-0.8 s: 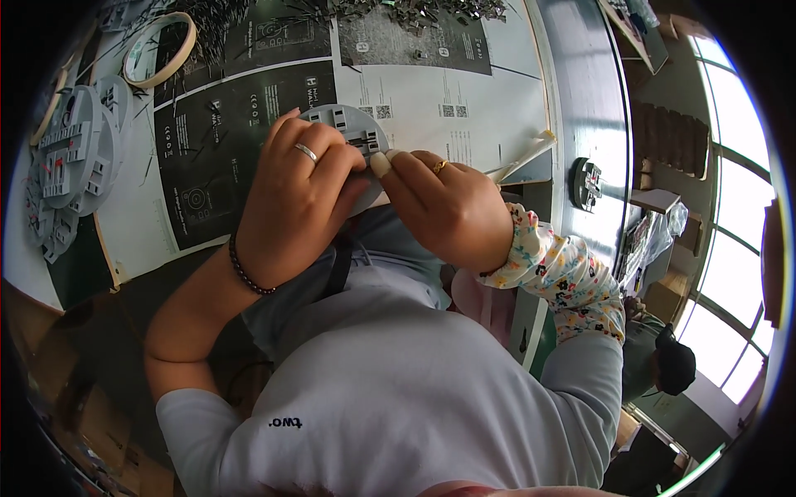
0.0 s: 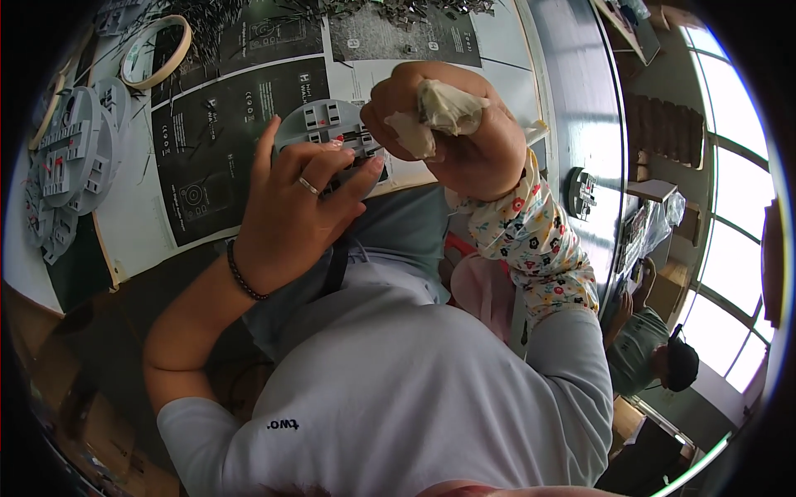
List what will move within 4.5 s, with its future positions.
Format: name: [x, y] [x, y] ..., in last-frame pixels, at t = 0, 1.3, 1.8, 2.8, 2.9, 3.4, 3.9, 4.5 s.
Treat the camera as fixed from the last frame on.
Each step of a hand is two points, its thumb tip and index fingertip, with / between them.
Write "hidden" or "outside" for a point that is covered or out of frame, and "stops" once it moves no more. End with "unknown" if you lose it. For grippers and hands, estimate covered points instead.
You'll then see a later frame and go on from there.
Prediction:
round gray plastic disc: [328, 152] [328, 153] [329, 152] [600, 238] [592, 258] [592, 258] hidden hidden
round gray plastic disc: hidden hidden hidden [576, 259] [576, 259] [570, 259] hidden [68, 144]
round gray plastic disc: hidden hidden hidden [582, 353] [582, 353] [569, 329] [501, 161] [349, 136]
left hand: [349, 206]/[380, 168] [356, 206]/[357, 167] [351, 205]/[356, 170] [542, 240]/[581, 214] [539, 254]/[579, 232] [549, 272]/[593, 248] unknown
right hand: [448, 74]/[418, 133] [477, 105]/[449, 169] [382, 105]/[366, 151] [610, 240]/[598, 249] [597, 270]/[587, 281] [571, 327]/[569, 326] [492, 128]/[473, 105] [425, 61]/[400, 36]

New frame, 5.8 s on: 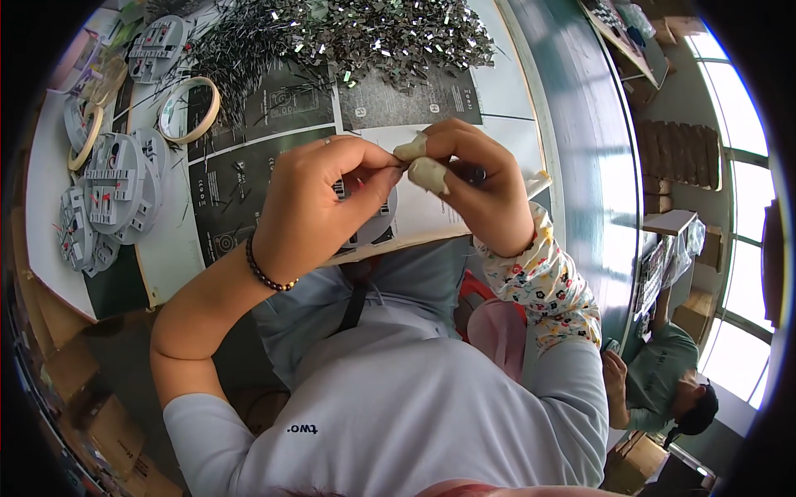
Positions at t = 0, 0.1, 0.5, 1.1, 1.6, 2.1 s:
left hand: [390, 178]/[389, 169] [387, 184]/[382, 177] [353, 206]/[355, 195] [368, 219]/[358, 217] stops
right hand: [414, 175]/[410, 155] [417, 182]/[412, 165] [405, 245]/[395, 233] [408, 230]/[399, 217] [412, 220]/[404, 208] [412, 223]/[398, 210]

